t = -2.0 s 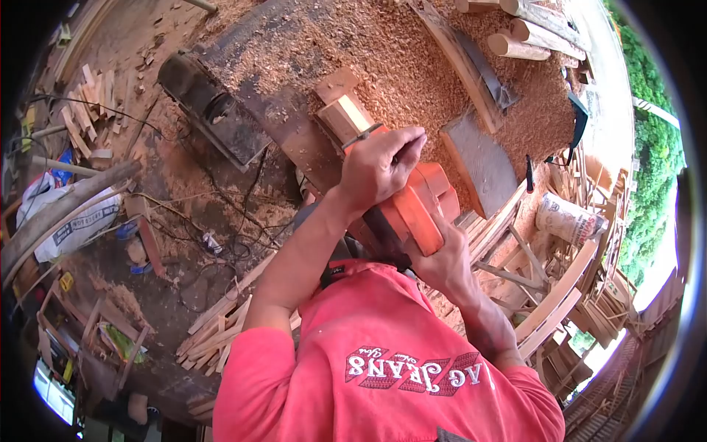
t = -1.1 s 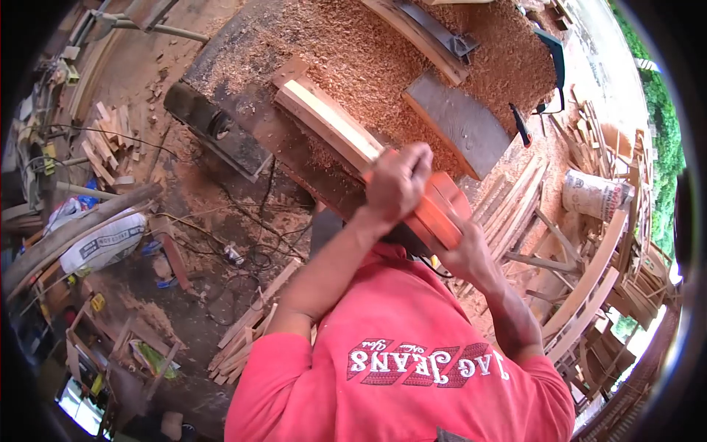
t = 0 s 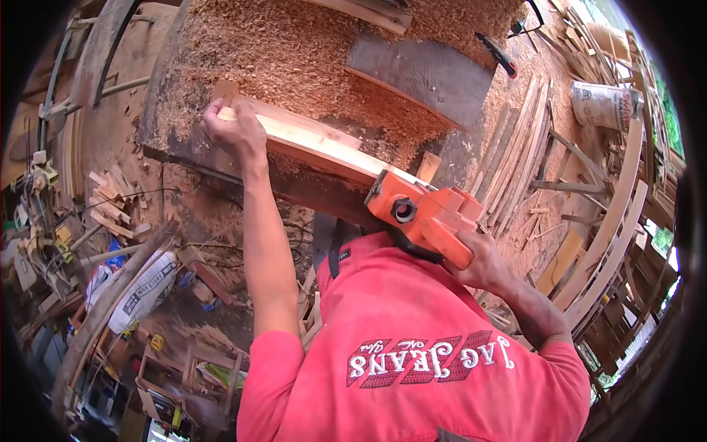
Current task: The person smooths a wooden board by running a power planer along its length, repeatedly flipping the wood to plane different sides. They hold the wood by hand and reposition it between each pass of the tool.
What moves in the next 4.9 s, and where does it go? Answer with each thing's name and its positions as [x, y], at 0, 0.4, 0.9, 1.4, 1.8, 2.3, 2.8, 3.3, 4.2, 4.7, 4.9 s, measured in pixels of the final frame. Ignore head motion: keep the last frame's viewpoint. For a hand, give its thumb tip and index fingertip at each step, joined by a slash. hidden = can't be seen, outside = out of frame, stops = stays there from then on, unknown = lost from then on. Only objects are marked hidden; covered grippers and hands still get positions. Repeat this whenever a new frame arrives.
orange electric power planer: [425, 219] [375, 179] [249, 127] [397, 204] [497, 256] [462, 231] [396, 195] [302, 148] [469, 245] [402, 202] [376, 185]
long pale wooden board: [326, 151] [297, 139] [297, 139] [314, 160] [346, 164] [334, 160] [311, 146] [240, 124] [362, 165] [325, 143] [281, 129]
left hand: [239, 100]/[220, 102] [203, 107]/[206, 107] [167, 179]/[167, 177] [246, 111]/[222, 104] [249, 98]/[221, 93] [240, 101]/[214, 92] [239, 101]/[215, 100] [186, 135]/[183, 122] [242, 106]/[226, 106] [233, 106]/[225, 109] [217, 108]/[221, 111]
right hand: [450, 259]/[448, 242] [402, 223]/[403, 209] [254, 164]/[260, 147] [398, 261]/[398, 232] [500, 289]/[505, 273] [475, 269]/[478, 256] [415, 244]/[422, 229] [325, 196]/[328, 176] [474, 282]/[480, 268] [419, 252]/[422, 234] [397, 236]/[402, 219]

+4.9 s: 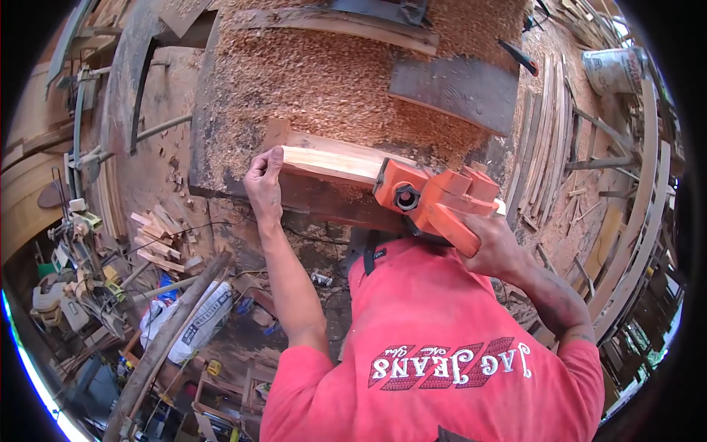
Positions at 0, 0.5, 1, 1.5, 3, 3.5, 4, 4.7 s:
orange electric power planer: [437, 203] [335, 177] [438, 220] [499, 233] [451, 212] [521, 246] [479, 213] [368, 178]
long pale wooden board: [356, 168] [433, 200] [433, 200] [443, 195] [344, 163] [397, 179] [383, 175] [300, 156]
left hand: [275, 148]/[276, 149] [210, 206]/[218, 199] [259, 205]/[244, 196] [302, 155]/[283, 149] [272, 195]/[251, 194] [301, 136]/[275, 146] [301, 139]/[281, 147] [225, 202]/[234, 189]
right hand: [461, 247]/[464, 231] [351, 222]/[351, 206] [452, 268]/[454, 242] [511, 269]/[514, 254] [475, 240]/[468, 210] [534, 272]/[538, 263] [502, 244]/[502, 232] [405, 208]/[401, 195]

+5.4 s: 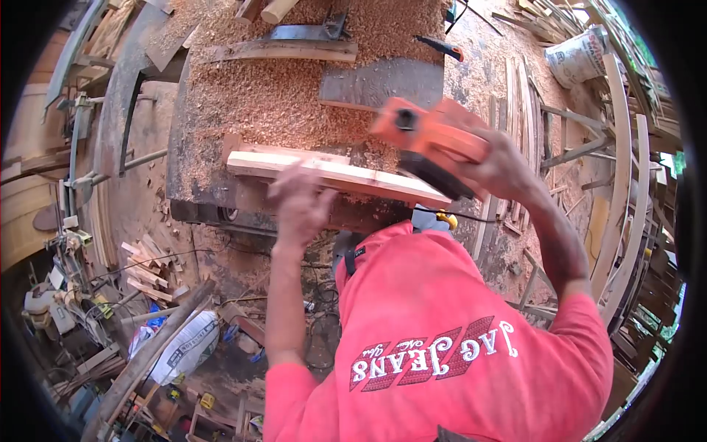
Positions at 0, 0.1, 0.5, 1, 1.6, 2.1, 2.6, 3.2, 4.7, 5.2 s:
orange electric power planer: [434, 144] [484, 160] [527, 210] [513, 192] [511, 187] [509, 206] [458, 208] [318, 182] [520, 230] [517, 203]
long pale wooden board: [342, 177] [342, 175] [356, 181] [352, 179] [363, 179] [353, 175] [328, 174] [261, 163] [327, 169] [329, 170]
left hand: [329, 187]/[319, 161] [362, 192]/[367, 167] [368, 194]/[378, 172] [377, 187]/[382, 167] [391, 191]/[397, 171] [362, 178]/[365, 161] [238, 146]/[228, 161] [204, 165]/[215, 164] [325, 177]/[340, 151] [329, 187]/[340, 160]
right hand: [456, 163]/[450, 139] [502, 177]/[501, 157] [538, 230]/[539, 218] [529, 215]/[530, 206] [532, 211]/[531, 198] [526, 232]/[528, 218] [482, 232]/[484, 222] [348, 203]/[344, 190] [527, 242]/[531, 241] [528, 215]/[528, 209]

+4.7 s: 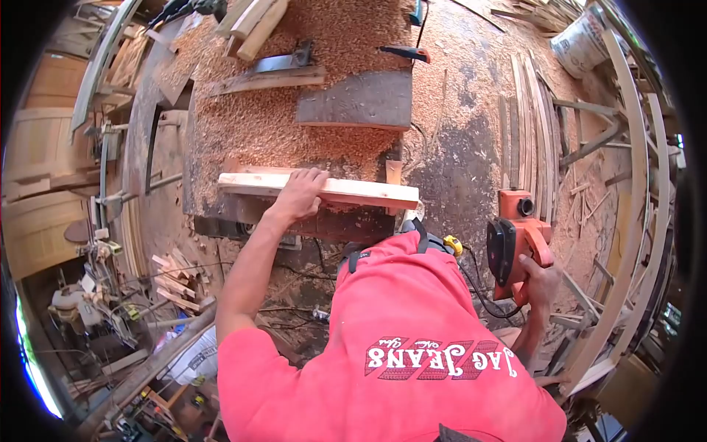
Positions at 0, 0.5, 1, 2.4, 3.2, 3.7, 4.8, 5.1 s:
orange electric power planer: [517, 243] [510, 214] [484, 194] [493, 213] [485, 215] [487, 214] [473, 221] [439, 220]
long pale wooden board: [318, 189] [314, 196] [311, 200] [322, 205] [319, 204] [325, 204] [322, 208] [293, 212]
left hand: [315, 198]/[326, 172] [318, 207]/[326, 181] [318, 201]/[329, 180] [322, 209]/[332, 184] [317, 204]/[326, 181] [320, 205]/[330, 179] [312, 199]/[287, 170] [266, 180]/[219, 183]
right hand: [525, 256]/[530, 254] [522, 227]/[523, 220] [505, 216]/[509, 207] [509, 235]/[510, 219] [501, 237]/[505, 222] [503, 235]/[505, 221] [494, 241]/[495, 226] [464, 239]/[454, 218]

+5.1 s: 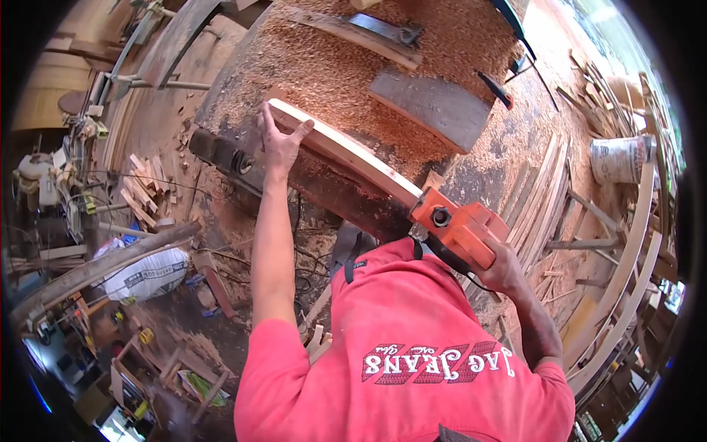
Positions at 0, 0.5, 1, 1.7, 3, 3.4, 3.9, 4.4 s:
orange electric power planer: [458, 232] [346, 152] [227, 93] [519, 248] [476, 245] [433, 204] [306, 132] [287, 100]
long pale wooden board: [353, 158] [217, 136] [217, 136] [365, 162] [363, 163] [343, 150] [272, 123] [272, 123]
left hand: [315, 120]/[262, 100] [246, 117]/[244, 108] [212, 205]/[213, 199] [345, 168]/[363, 153] [345, 164]/[355, 135] [311, 143]/[309, 117] [245, 136]/[216, 126] [297, 185]/[285, 162]
right hand: [473, 257]/[472, 236] [363, 170]/[361, 154] [230, 90]/[239, 82] [528, 261]/[532, 257] [490, 275]/[494, 265] [451, 230]/[447, 212] [323, 144]/[321, 131] [303, 121]/[306, 97]

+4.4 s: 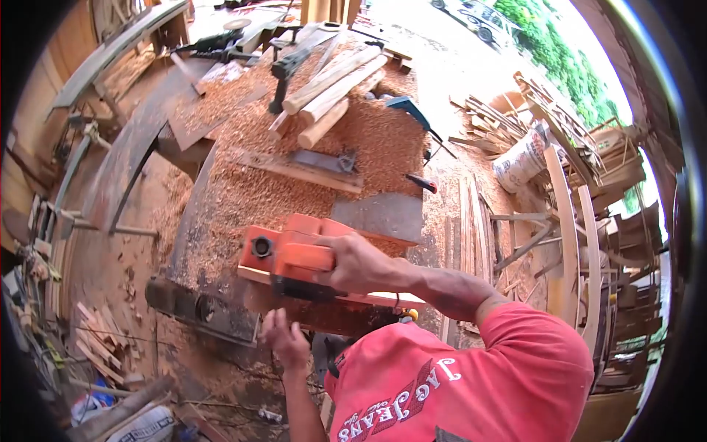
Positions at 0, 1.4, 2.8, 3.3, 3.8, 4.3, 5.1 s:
orange electric power planer: [296, 256] [466, 291] [465, 286] [424, 302] [412, 307] [449, 313] [459, 305]
long pale wooden board: [348, 296] [367, 298] [358, 287] [342, 283] [349, 283] [359, 285] [358, 294]
left hand: [295, 323]/[280, 307] [341, 295]/[347, 279] [263, 250]/[233, 258] [264, 252]/[241, 261] [263, 251]/[242, 257] stops
right hand: [319, 272]/[311, 250] [476, 301]/[477, 292] [483, 298]/[480, 290] [447, 314]/[444, 306] [439, 327]/[431, 313] [471, 330]/[467, 318] [474, 325]/[473, 315]

